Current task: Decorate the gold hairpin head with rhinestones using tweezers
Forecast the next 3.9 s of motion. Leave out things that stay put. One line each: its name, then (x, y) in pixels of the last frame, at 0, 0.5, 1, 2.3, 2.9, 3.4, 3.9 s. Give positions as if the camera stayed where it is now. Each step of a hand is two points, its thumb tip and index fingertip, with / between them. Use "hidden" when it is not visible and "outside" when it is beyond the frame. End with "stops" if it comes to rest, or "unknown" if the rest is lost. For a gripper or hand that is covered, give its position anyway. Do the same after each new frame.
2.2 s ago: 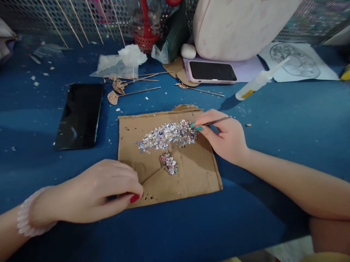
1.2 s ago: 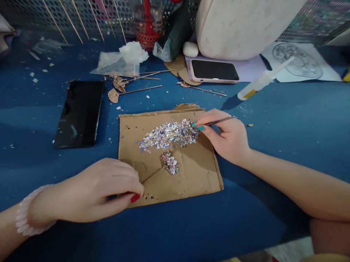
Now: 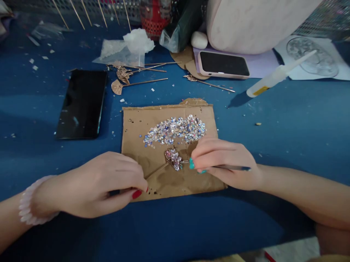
metal tweezers: (218, 166) (212, 168) (212, 167) (217, 138) (214, 133) stops
left hand: (135, 184)/(143, 195) (136, 183)/(142, 196) (136, 183)/(143, 196) (137, 185)/(156, 185) (139, 185)/(158, 183) stops
right hand: (203, 166)/(196, 173) (198, 169)/(192, 176) (197, 168)/(191, 174) (198, 143)/(198, 143) (197, 136)/(199, 138) stops

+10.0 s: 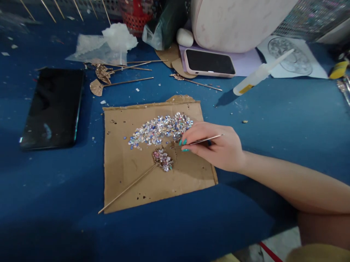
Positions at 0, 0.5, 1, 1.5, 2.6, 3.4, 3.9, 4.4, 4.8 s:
metal tweezers: (199, 141) (199, 141) (198, 142) (198, 142) (197, 144) (202, 147) (194, 150) (193, 152) (196, 150)
gold hairpin with rhinestone-covered head: (157, 163) (157, 163) (158, 163) (158, 163) (167, 171) stops
white wireless earbud: hidden hidden hidden (139, 215) (160, 202) stops
right hand: (182, 146)/(186, 148) (182, 145)/(186, 147) (182, 145)/(186, 148) (182, 146)/(185, 149) (179, 149)/(184, 152) (180, 151)/(180, 153) stops

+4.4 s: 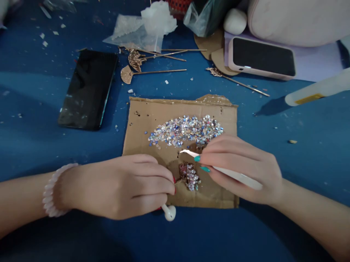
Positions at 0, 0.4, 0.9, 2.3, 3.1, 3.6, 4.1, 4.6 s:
metal tweezers: (220, 169) (224, 166) (227, 168) (221, 172) (223, 173) (229, 164) (237, 159) (230, 159)
right hand: (206, 162)/(200, 167) (207, 163)/(200, 165) (208, 163)/(202, 167) (208, 168)/(198, 170) (213, 165)/(202, 170) (217, 159)/(205, 163) (213, 157)/(211, 161) (210, 156)/(207, 161)

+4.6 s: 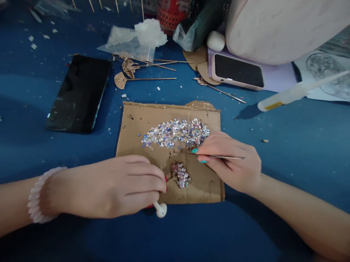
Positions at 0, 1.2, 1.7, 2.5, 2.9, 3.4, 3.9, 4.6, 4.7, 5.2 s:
right hand: (198, 155)/(196, 159) (198, 155)/(196, 161) (199, 155)/(196, 163) (199, 155)/(197, 163) (198, 154)/(195, 162) (197, 156)/(197, 163) (196, 160)/(197, 166) stops

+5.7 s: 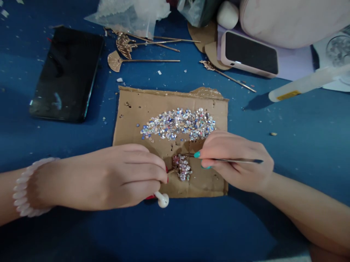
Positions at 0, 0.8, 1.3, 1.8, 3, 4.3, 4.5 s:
metal tweezers: (221, 159) (222, 161) (225, 158) (232, 142) (243, 127) (246, 129) (251, 132)
left hand: (154, 190)/(155, 192) (156, 189)/(155, 191) (155, 189)/(154, 191) (154, 190)/(154, 192) (152, 185)/(155, 189) (150, 185)/(154, 189) (149, 184)/(153, 189)
right hand: (201, 161)/(197, 166) (200, 163)/(198, 166) (202, 157)/(200, 164) (210, 139)/(206, 147) (227, 124)/(222, 135) (228, 126)/(223, 139) (231, 129)/(222, 141)

